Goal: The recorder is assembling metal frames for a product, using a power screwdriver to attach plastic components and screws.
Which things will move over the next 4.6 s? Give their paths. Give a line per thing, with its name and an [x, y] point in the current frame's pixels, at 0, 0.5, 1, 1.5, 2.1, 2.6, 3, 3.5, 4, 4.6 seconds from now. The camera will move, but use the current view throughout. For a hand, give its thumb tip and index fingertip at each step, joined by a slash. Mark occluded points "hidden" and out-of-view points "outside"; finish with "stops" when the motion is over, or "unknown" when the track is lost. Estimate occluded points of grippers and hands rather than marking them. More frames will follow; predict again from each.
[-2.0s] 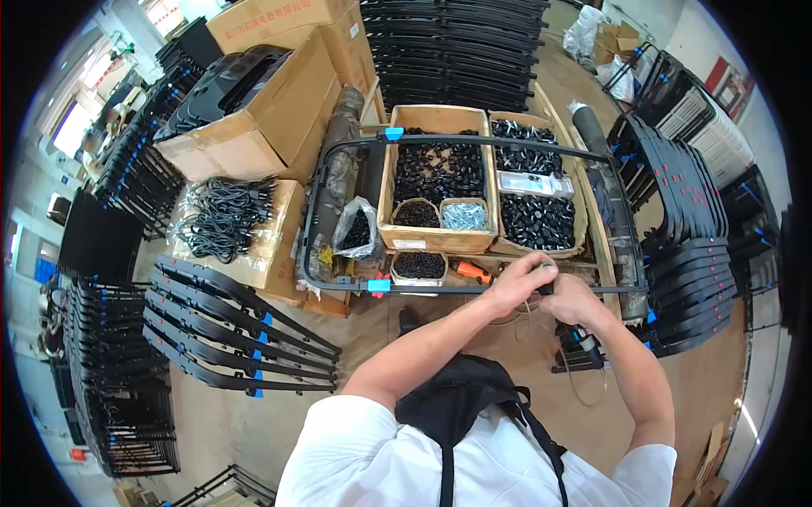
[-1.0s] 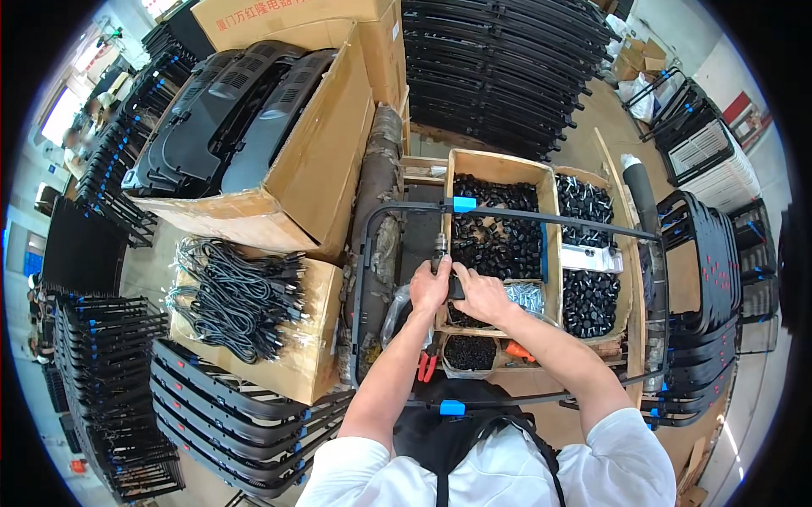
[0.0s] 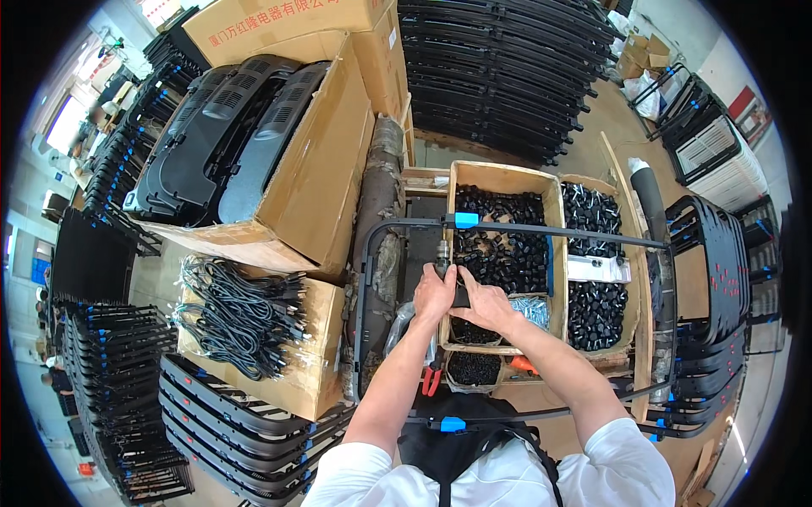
pneumatic drill: [445, 273] [444, 274] [447, 283] [461, 275] [462, 274] [462, 270] [463, 266] [463, 268] [460, 286] [432, 453]
left hand: [453, 266]/[430, 269] [454, 269]/[428, 272] [458, 281]/[435, 286] [470, 276]/[447, 281] [471, 274]/[448, 277] [472, 271]/[447, 272] [473, 266]/[448, 268] unknown
right hand: [452, 312]/[461, 272] [451, 315]/[457, 289] [460, 325]/[465, 298] [474, 317]/[480, 289] [475, 317]/[482, 286] [473, 314]/[481, 278] [475, 311]/[479, 278] [473, 313]/[475, 285] [472, 331]/[474, 302] [453, 484]/[449, 460]

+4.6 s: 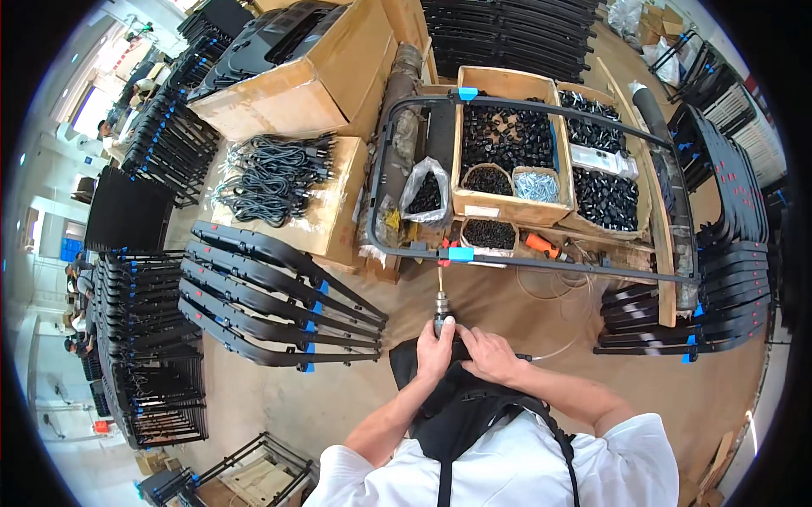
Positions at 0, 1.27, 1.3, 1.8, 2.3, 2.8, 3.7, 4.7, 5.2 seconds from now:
pneumatic drill: [443, 317] [439, 297] [440, 297] [438, 303] [456, 310] [457, 306] [458, 302] [613, 289] [625, 267]
left hand: [449, 317]/[447, 323] [450, 295]/[442, 305] [449, 295]/[441, 304] [447, 302]/[440, 309] [463, 306]/[458, 317] [464, 300]/[457, 310] [465, 301]/[460, 310] [597, 223]/[596, 223] [609, 203]/[610, 198]
right hand: [465, 361]/[461, 324] [451, 343]/[455, 311] [451, 343]/[455, 314] [449, 348]/[453, 326] [468, 354]/[474, 325] [471, 349]/[480, 315] [468, 348]/[472, 327] [600, 308]/[614, 296] [605, 317]/[605, 312]

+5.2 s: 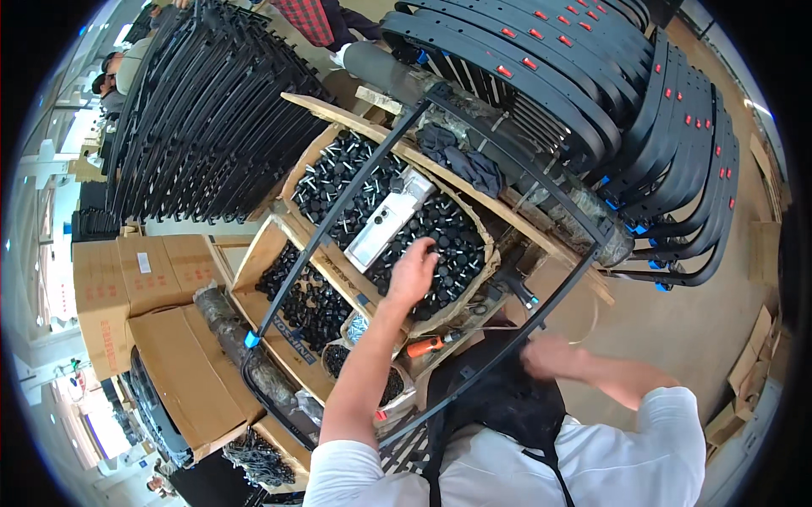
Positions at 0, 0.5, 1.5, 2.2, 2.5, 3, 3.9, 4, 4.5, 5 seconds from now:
black threaded knob: [429, 247] [390, 102] [414, 97] [415, 96] [409, 95] [425, 95] hidden hidden hidden hidden
black threaded knob: hidden [438, 270] [609, 257] [604, 253] [607, 242] [623, 267] hidden hidden hidden hidden
left hand: [433, 256]/[431, 242] [398, 105]/[394, 94] [410, 101]/[417, 91] [418, 100]/[418, 90] [418, 99]/[417, 88] [421, 95]/[420, 88] [429, 106]/[397, 78] [357, 110]/[336, 104] [349, 104]/[337, 106] [452, 93]/[440, 79]
right hand: [526, 361]/[524, 350] [450, 278]/[443, 277] [607, 268]/[609, 250] [598, 257]/[606, 247] [596, 250]/[613, 242] [607, 278]/[624, 270] [599, 249]/[618, 262] [598, 249]/[617, 262] [596, 246]/[617, 258] [612, 259]/[628, 252]

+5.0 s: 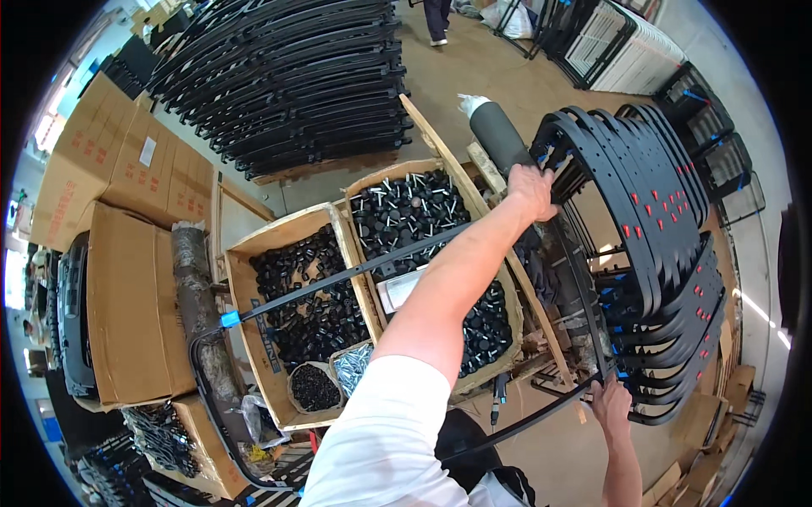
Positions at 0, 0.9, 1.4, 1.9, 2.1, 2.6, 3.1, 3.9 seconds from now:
black knob bolt: hidden hidden hidden [367, 225] [384, 293] [346, 365] [366, 262] [335, 255]
black knob bolt: hidden hidden hidden hidden hidden [343, 373] [346, 397] [380, 451]
left hand: [542, 202]/[537, 184] [530, 197]/[532, 185] [365, 211]/[368, 202] [364, 227]/[359, 214] [379, 292]/[386, 283] [331, 353]/[351, 347] [347, 403]/[352, 387] [385, 457]/[381, 441]
right hand: [593, 384]/[606, 382] [592, 376]/[604, 377] [593, 373]/[603, 376] [543, 342]/[550, 331] [417, 326]/[411, 295] [343, 378]/[337, 354] [368, 271]/[358, 254] [332, 261]/[343, 249]

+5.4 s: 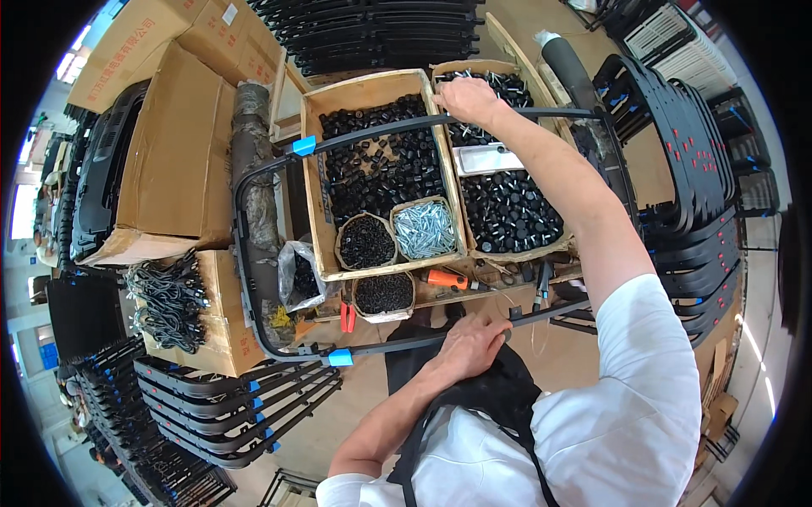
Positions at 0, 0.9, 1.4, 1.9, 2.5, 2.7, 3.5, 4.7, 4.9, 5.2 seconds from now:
black knob bolt: [440, 101] [452, 103] [455, 109] [457, 104] [444, 104] [443, 100] hidden hidden hidden hidden
right hand: [435, 100]/[448, 98] [458, 112]/[463, 105] [459, 117]/[451, 109] [461, 112]/[449, 100] [442, 105]/[447, 98] [443, 104]/[453, 94] [438, 99]/[465, 96] [470, 100]/[473, 99] stops

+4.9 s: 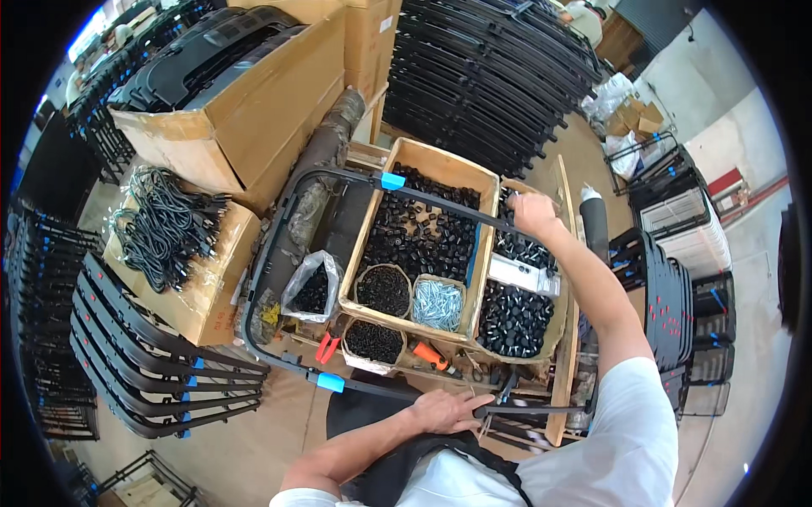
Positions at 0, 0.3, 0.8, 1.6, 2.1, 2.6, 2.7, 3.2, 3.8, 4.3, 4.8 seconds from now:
black metal frame with blue clips: [409, 397] [409, 397] [409, 397] [408, 387] [423, 383] [438, 379] [432, 382] [424, 385] [416, 392] [406, 387] [401, 403]
bundled black power cord: hidden hidden hidden hidden [160, 221] [87, 210] [72, 218] [329, 350] [356, 348] [359, 354] [383, 368]
left hand: [475, 425]/[489, 398] [474, 423]/[482, 401] [474, 426]/[475, 399] [321, 319]/[325, 294] [164, 225]/[160, 227] [79, 199]/[85, 204] [57, 203]/[65, 209] [327, 364]/[329, 366] [358, 371]/[344, 365] [357, 379]/[345, 371] [367, 403]/[378, 398]
right hand: [520, 221]/[521, 219] [521, 219]/[521, 218] [514, 218]/[514, 212] [481, 379]/[480, 365] [483, 402]/[506, 399] [508, 412]/[515, 407] [507, 405]/[511, 403] [500, 414]/[502, 408] [493, 413]/[497, 412] [476, 403]/[487, 396] [423, 313]/[391, 315]

